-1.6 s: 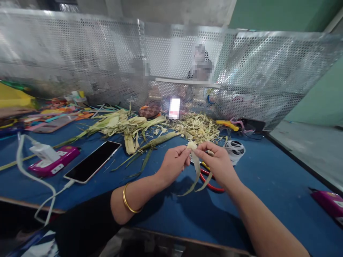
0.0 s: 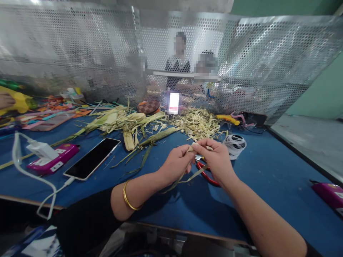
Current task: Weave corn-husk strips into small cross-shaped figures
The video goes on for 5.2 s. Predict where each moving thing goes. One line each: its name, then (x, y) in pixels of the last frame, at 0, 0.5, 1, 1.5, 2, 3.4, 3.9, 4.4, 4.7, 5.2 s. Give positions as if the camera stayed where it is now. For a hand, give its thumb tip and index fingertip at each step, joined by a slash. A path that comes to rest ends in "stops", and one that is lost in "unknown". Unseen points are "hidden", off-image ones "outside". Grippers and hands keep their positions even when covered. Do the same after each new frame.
pale green corn-husk strip: (192, 150) (206, 143) (193, 148) (191, 147) (192, 148) (190, 146) (193, 153) (192, 149) (191, 154) (193, 150)
left hand: (199, 151)/(194, 160) (199, 154)/(197, 155) (201, 152)/(195, 160) (198, 151)/(193, 159) (198, 150)/(198, 159) (192, 143)/(192, 151) (199, 144)/(199, 158) (198, 150)/(194, 163) (196, 151)/(196, 161) (199, 153)/(200, 161)
right hand: (192, 144)/(196, 149) (214, 132)/(216, 137) (193, 146)/(196, 150) (196, 146)/(189, 142) (195, 145)/(193, 146) (195, 147)/(197, 152) (194, 144)/(196, 148) (194, 144)/(196, 146) (195, 144)/(197, 147) (195, 145)/(197, 150)

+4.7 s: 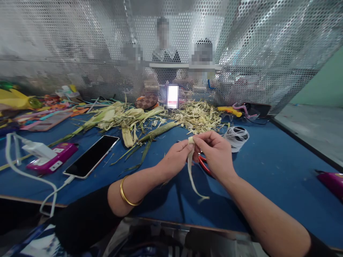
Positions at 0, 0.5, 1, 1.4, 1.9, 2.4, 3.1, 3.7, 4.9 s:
pale green corn-husk strip: (190, 148) (193, 144) (201, 135) (195, 131) (204, 114) (174, 130) (168, 130) (169, 126) (193, 139)
left hand: (196, 145)/(196, 156) (199, 147)/(200, 156) (193, 141)/(191, 152) (185, 135)/(184, 145) (180, 125)/(183, 131) (181, 136)/(182, 141) (174, 134)/(171, 134) (174, 129)/(173, 132) (192, 148)/(191, 153)
right hand: (194, 138)/(196, 141) (195, 139)/(197, 144) (212, 125)/(213, 132) (220, 120)/(222, 127) (219, 124)/(217, 127) (183, 152)/(178, 156) (169, 170)/(171, 169) (175, 151)/(176, 163) (190, 139)/(190, 142)

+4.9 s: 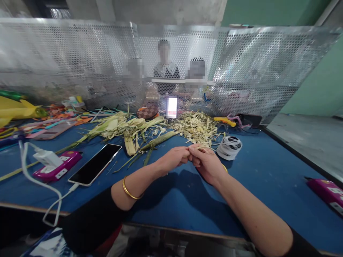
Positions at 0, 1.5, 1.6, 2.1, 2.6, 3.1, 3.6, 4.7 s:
pale green corn-husk strip: (192, 148) (192, 149) (194, 150) (193, 148) (192, 151) (167, 162) (167, 163) (172, 177)
left hand: (191, 156)/(190, 160) (187, 152)/(189, 157) (187, 152)/(189, 158) (189, 151)/(190, 160) (190, 153)/(189, 162) (178, 140)/(179, 145) (178, 142)/(180, 147) (186, 159)/(186, 162)
right hand: (189, 148)/(189, 151) (192, 149)/(192, 154) (191, 150)/(191, 154) (200, 138)/(199, 141) (190, 148)/(192, 153) (214, 165)/(214, 169) (212, 150)/(212, 154) (186, 182)/(187, 182)

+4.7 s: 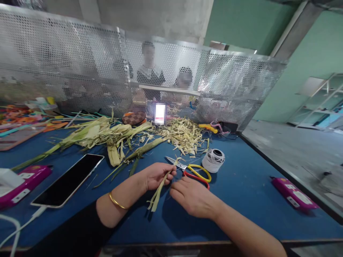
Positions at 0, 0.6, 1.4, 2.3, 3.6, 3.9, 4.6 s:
pale green corn-husk strip: (160, 188) (157, 182) (158, 179) (158, 179) (153, 171) stops
scissors with red and yellow handles: (192, 171) (192, 171) (217, 202) (206, 185) (208, 140) (209, 151) (211, 136)
left hand: (174, 168)/(174, 171) (172, 163)/(172, 165) (168, 160)/(169, 162) (169, 160)/(170, 161) (162, 151)/(163, 152) (163, 152)/(164, 153) (163, 154)/(165, 154)
right hand: (174, 192)/(175, 192) (216, 155)/(217, 146) (217, 207)/(211, 192) (199, 180)/(201, 180) (205, 145)/(206, 147) (208, 155)/(210, 156) (209, 139)/(212, 142)

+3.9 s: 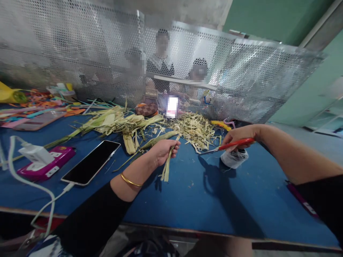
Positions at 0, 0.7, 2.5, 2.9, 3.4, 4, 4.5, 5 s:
pale green corn-husk strip: (168, 162) (168, 162) (169, 164) (169, 164) (179, 164) (183, 170) stops
scissors with red and yellow handles: (227, 146) (229, 132) (226, 132) (217, 159) (233, 166) stops
left hand: (177, 144)/(179, 145) (178, 145)/(180, 146) (179, 145)/(181, 147) (181, 145)/(182, 147) (200, 148)/(199, 153) (204, 154)/(202, 161) (200, 150)/(198, 156) (194, 150)/(196, 154)
right hand: (224, 151)/(225, 152) (225, 135)/(227, 138) (222, 133)/(222, 136) (213, 160)/(216, 154) (205, 151)/(200, 148) (200, 149)/(204, 158) (200, 152)/(195, 154) (194, 156)/(196, 160)

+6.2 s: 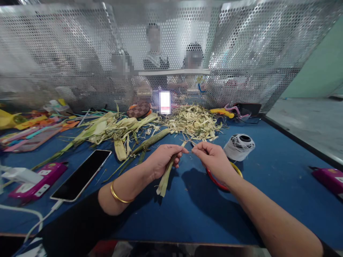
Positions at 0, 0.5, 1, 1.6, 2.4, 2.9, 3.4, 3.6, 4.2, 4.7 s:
pale green corn-husk strip: (168, 171) (167, 171) (180, 146) (183, 143) (184, 146) (196, 169) (184, 147) (193, 172) (184, 150) (185, 146)
left hand: (185, 149)/(188, 153) (188, 153)/(187, 158) (175, 147)/(176, 154) (180, 143)/(181, 151) (182, 145)/(184, 150) (194, 168)/(193, 173) (181, 147)/(182, 152) (190, 169)/(189, 174) (182, 150)/(183, 155) (184, 147)/(185, 153)
right hand: (191, 150)/(194, 156) (202, 142)/(203, 147) (193, 159)/(193, 164) (186, 159)/(191, 163) (185, 159)/(189, 164) (196, 150)/(200, 155) (187, 160)/(190, 166) (194, 155)/(196, 161) (188, 158)/(191, 164) (186, 159)/(188, 160)

